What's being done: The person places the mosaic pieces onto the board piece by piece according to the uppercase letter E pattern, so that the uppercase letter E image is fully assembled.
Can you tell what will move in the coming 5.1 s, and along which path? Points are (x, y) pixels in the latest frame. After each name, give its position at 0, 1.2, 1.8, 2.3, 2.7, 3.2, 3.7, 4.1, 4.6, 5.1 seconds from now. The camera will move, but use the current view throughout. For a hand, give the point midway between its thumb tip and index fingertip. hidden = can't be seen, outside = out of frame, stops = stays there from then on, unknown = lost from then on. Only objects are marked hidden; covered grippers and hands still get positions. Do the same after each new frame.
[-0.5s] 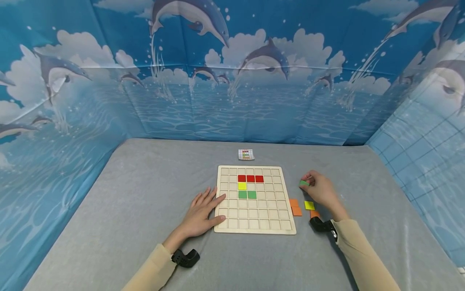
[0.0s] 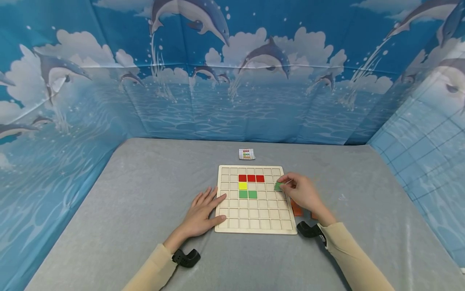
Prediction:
green square tile: (278, 187) (261, 195) stops
yellow square tile: (310, 205) (310, 205) (310, 205) (310, 205) (311, 204) (310, 200) (280, 196) (251, 200) (243, 203) (243, 204)
right hand: (286, 184) (271, 196) (286, 199) (312, 202) (316, 206) (315, 202) (288, 198) (260, 200) (252, 202) (251, 203)

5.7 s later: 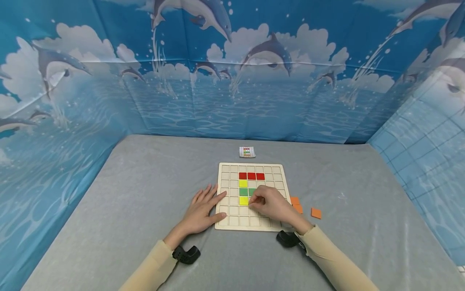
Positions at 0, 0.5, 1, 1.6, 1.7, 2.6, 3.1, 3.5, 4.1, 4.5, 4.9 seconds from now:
orange square tile: (295, 200) (295, 200) (295, 199) (297, 200) (297, 200) (258, 207) (244, 210) stops
right hand: (257, 205) (288, 195) (298, 200) (305, 202) (305, 202) (266, 209) (252, 211) (252, 210) (256, 212) (263, 214) (291, 206)

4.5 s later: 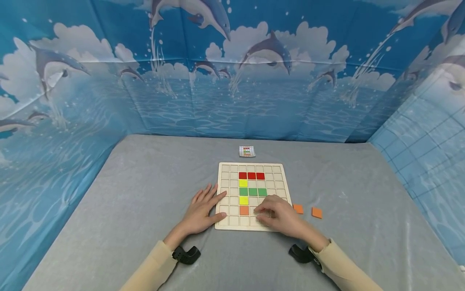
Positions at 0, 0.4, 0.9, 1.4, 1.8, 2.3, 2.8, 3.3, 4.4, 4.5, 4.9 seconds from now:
orange square tile: (299, 209) (299, 209) (298, 210) (299, 206) (299, 206) (296, 202) (286, 198) (260, 208) (254, 211) stops
right hand: (264, 214) (291, 206) (301, 208) (304, 207) (304, 207) (301, 204) (291, 202) (269, 209) (263, 211) (264, 214) (269, 220)

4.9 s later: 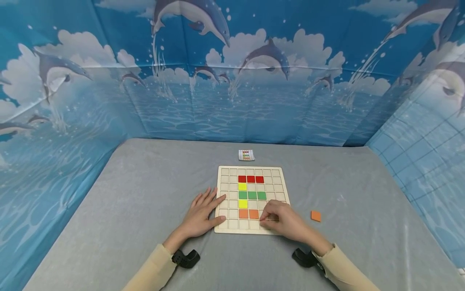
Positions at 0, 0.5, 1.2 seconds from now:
right hand: (269, 223) (299, 213) (320, 218)

